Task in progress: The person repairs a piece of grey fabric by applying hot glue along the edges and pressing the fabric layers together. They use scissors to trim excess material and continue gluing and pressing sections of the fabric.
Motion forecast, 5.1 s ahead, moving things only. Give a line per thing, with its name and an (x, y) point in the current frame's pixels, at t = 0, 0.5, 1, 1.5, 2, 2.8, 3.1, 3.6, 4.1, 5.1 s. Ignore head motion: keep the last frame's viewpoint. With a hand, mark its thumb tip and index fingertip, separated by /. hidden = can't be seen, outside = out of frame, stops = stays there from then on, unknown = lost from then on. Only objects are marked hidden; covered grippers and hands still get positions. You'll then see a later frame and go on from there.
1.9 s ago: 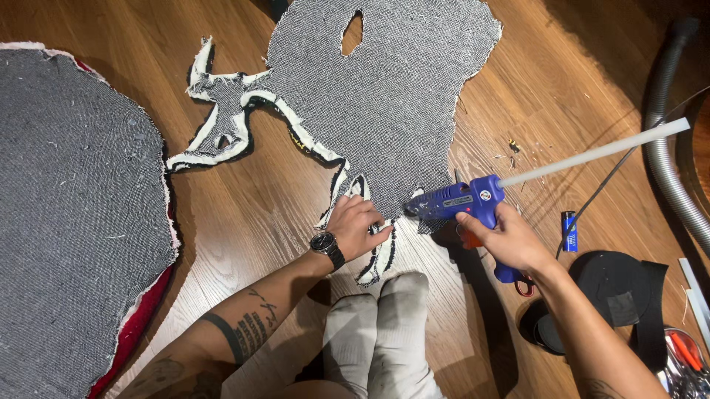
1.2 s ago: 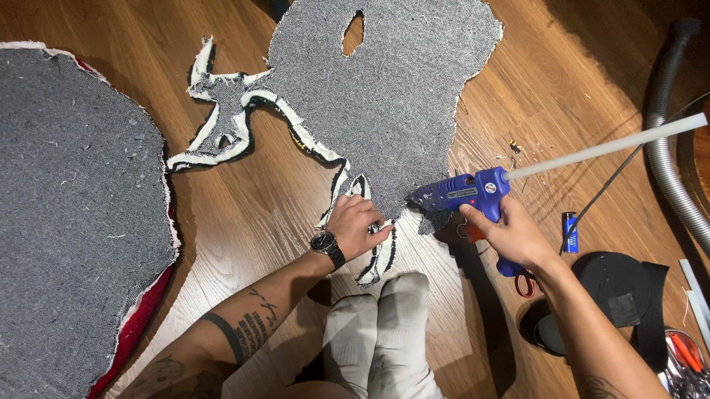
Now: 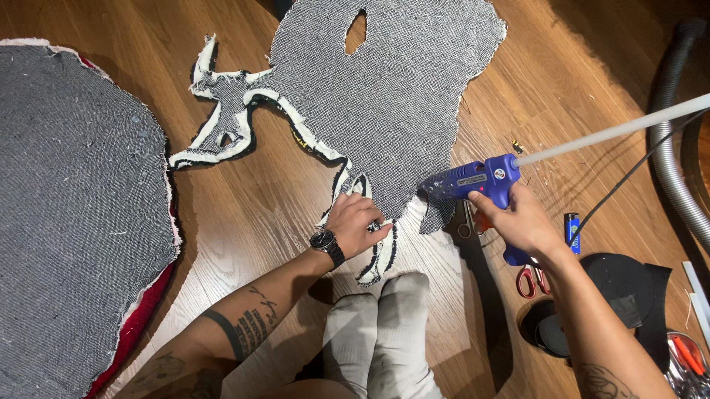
blue hot glue gun: (484, 182) (487, 177) (494, 180) (472, 198) (468, 202) (469, 202) (472, 201) (496, 196) (607, 213) (598, 221)
left hand: (387, 226)/(378, 224) (391, 229)/(376, 224) (402, 228)/(385, 201) (399, 226)/(381, 201) (397, 224)/(383, 202) (395, 223)/(384, 204) (395, 221)/(383, 205) (396, 220)/(381, 204) (401, 218)/(382, 204) (401, 216)/(388, 200)
right hand: (469, 194)/(477, 208) (468, 189)/(485, 205) (474, 185)/(482, 206) (460, 211)/(472, 222) (450, 217)/(463, 229) (458, 215)/(476, 229) (460, 213)/(478, 228) (487, 206)/(495, 227) (620, 217)/(611, 230) (482, 210)/(487, 202)

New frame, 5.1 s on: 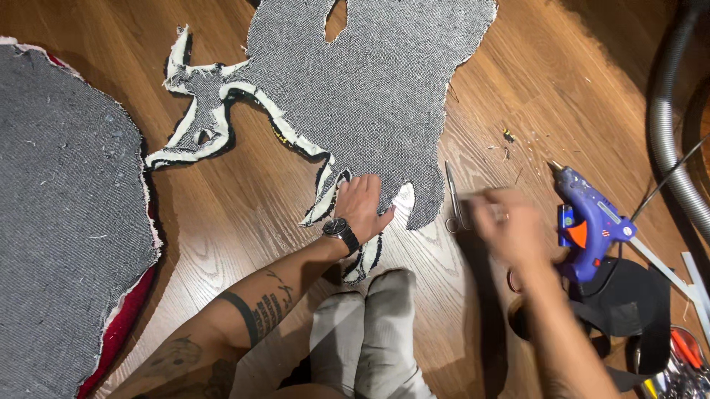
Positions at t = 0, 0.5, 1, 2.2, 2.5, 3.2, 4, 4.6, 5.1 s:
left hand: (392, 210)/(378, 193) (388, 204)/(371, 193) (384, 205)/(369, 194) (390, 238)/(386, 210) (387, 250)/(385, 209) (382, 250)/(377, 213) (381, 228)/(380, 213) (381, 232)/(382, 212) (384, 249)/(380, 215)
right hand: (474, 202)/(480, 193) (397, 220)/(393, 199) (393, 224)/(389, 196) (390, 226)/(386, 191) (389, 224)/(384, 192) (391, 228)/(382, 201) (393, 235)/(381, 206) (402, 230)/(388, 199) (398, 225)/(384, 193)

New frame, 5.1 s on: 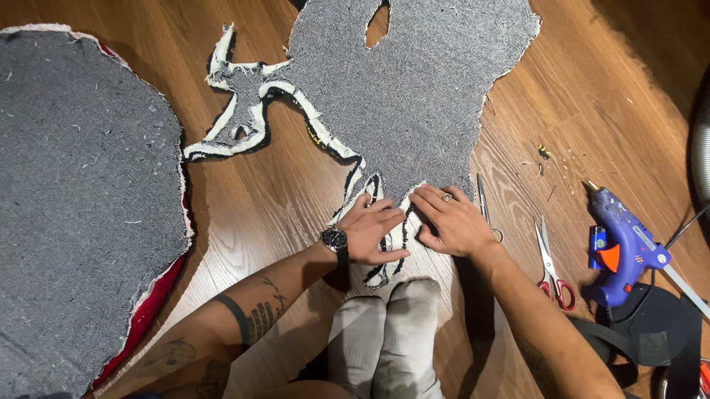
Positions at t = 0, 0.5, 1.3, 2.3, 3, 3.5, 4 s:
left hand: (408, 252)/(405, 218) (398, 225)/(389, 192) (404, 222)/(397, 190) (424, 188)/(427, 179) (426, 196)/(424, 179) (437, 180)/(433, 181) (437, 180)/(430, 181)
right hand: (422, 230)/(410, 196) (416, 243)/(401, 215) (453, 197)/(453, 176) (565, 136)/(555, 143) (443, 190)/(440, 184) (448, 185)/(448, 179) (439, 243)/(445, 198)

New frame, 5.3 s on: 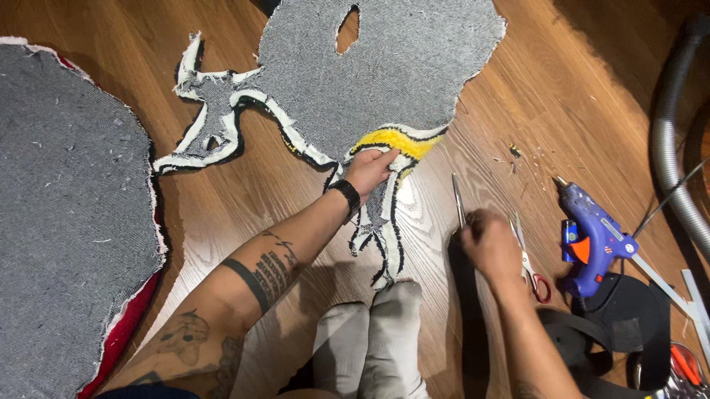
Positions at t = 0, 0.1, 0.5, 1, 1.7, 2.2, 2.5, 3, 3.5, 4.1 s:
small silver scissors: (461, 213) (461, 213) (465, 214) (401, 211) (393, 202) (397, 188) (398, 186) (398, 184) (408, 181) (409, 181)
left hand: (397, 151)/(390, 165) (394, 151)/(389, 165) (398, 157)/(394, 169) (393, 156)/(389, 166) (395, 158)/(393, 168) (401, 163)/(398, 173) (404, 166)/(401, 177) (402, 163)/(402, 172) stops
right hand: (465, 228)/(473, 219) (461, 239)/(473, 226) (467, 243)/(478, 236) (408, 218)/(383, 228) (403, 210)/(376, 216) (413, 193)/(381, 194) (414, 189)/(384, 190) (405, 185)/(385, 188) (417, 183)/(387, 184) (413, 183)/(387, 184)

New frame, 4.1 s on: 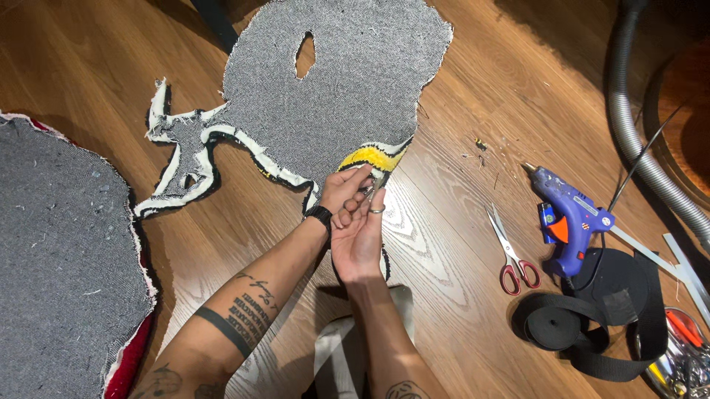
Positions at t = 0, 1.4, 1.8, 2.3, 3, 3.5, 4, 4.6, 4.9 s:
left hand: (370, 172)/(375, 181) (369, 163)/(372, 170) (366, 163)/(368, 171) (363, 162)/(368, 169) (372, 157)/(363, 174) stops

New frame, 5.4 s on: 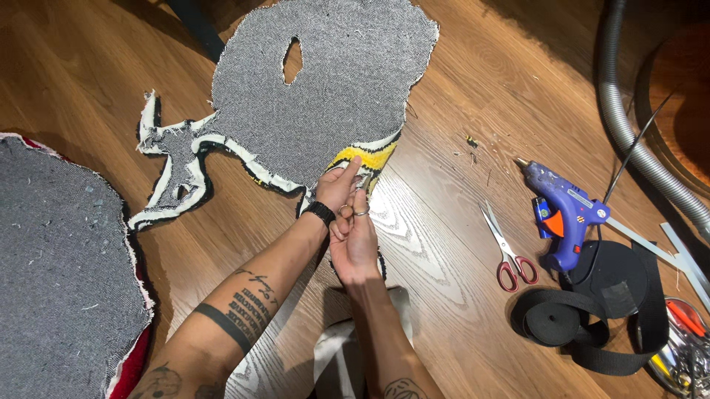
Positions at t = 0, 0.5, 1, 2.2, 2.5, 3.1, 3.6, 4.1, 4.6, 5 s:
left hand: (362, 159)/(358, 182) (361, 157)/(359, 181) (361, 158)/(361, 180) (355, 156)/(356, 175) (354, 156)/(356, 174) (357, 156)/(357, 179) (358, 157)/(355, 180) (358, 150)/(357, 168) stops
right hand: (364, 191)/(350, 203) (375, 191)/(352, 202) (370, 188)/(354, 198) (367, 190)/(352, 201) (371, 189)/(355, 199) (373, 199)/(347, 209) (369, 188)/(348, 199) (379, 193)/(350, 203) (368, 189)/(352, 201) (372, 190)/(353, 201)

